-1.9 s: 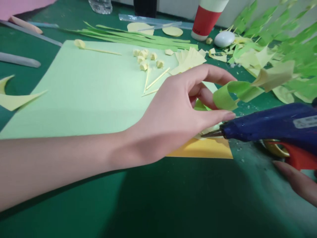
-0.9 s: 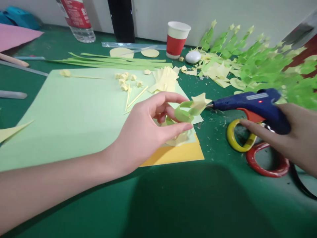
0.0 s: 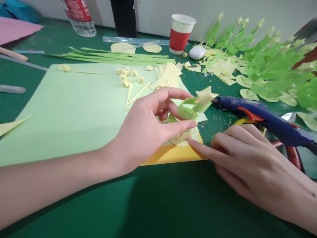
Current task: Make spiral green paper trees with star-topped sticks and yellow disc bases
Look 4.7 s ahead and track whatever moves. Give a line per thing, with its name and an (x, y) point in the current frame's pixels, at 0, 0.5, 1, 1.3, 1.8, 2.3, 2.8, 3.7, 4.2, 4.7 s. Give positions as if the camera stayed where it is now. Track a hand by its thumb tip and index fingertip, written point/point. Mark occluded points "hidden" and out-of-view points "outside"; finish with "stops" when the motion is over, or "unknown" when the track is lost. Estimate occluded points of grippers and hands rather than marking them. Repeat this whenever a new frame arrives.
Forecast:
green spiral paper tree with star and yellow base: (188, 114) (188, 112) (187, 113) (189, 115) (199, 116) (206, 115) (200, 116) (210, 121) (201, 116) (201, 115)
left hand: (195, 125)/(194, 107) (196, 123)/(194, 104) (198, 123)/(195, 102) (198, 123)/(192, 101) (207, 123)/(198, 102) (205, 123)/(198, 101) (203, 125)/(194, 99) (174, 138)/(184, 147) (194, 117)/(192, 101) (199, 118)/(189, 110)
right hand: (214, 154)/(189, 145) (214, 146)/(189, 140) (214, 146)/(189, 139) (221, 156)/(188, 153) (222, 152)/(193, 153) (241, 114)/(219, 107) (206, 110)/(203, 113) (211, 112)/(216, 115) (208, 110)/(210, 113) (208, 108)/(204, 106)

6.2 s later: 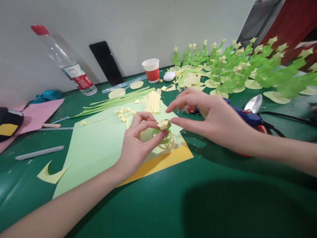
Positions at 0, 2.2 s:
left hand: (165, 131)/(165, 134) (166, 134)/(163, 142)

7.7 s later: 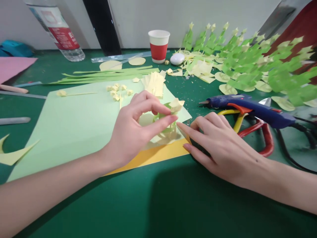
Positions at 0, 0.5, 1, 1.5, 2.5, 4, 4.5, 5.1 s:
right hand: (186, 143)/(177, 128) (188, 143)/(182, 136) (185, 145)/(179, 127) (184, 143)/(180, 133) (189, 135)/(181, 131) (185, 122)/(187, 133) (187, 125)/(190, 131) (190, 127)/(184, 128)

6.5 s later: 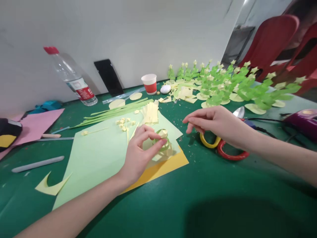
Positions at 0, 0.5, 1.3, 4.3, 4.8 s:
right hand: (187, 120)/(184, 129) (191, 119)/(198, 121) (198, 112)/(197, 118) unknown

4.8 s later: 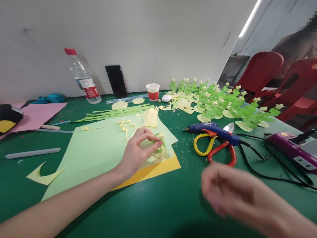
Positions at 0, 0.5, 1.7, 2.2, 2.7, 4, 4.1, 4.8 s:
blue hot glue gun: (216, 131) (216, 131) (216, 131) (216, 131) (219, 123) (223, 154) (224, 156) (238, 172)
scissors with red and yellow handles: (215, 145) (215, 145) (215, 145) (215, 145) (215, 145) (216, 146) (217, 148) (223, 159)
right hand: (200, 174)/(201, 179) (184, 133)/(182, 132) (187, 132)/(188, 126) (205, 128)/(209, 110) (222, 129)/(234, 136) (240, 168)/(226, 162) (242, 170)/(229, 163) (239, 155)/(216, 149)

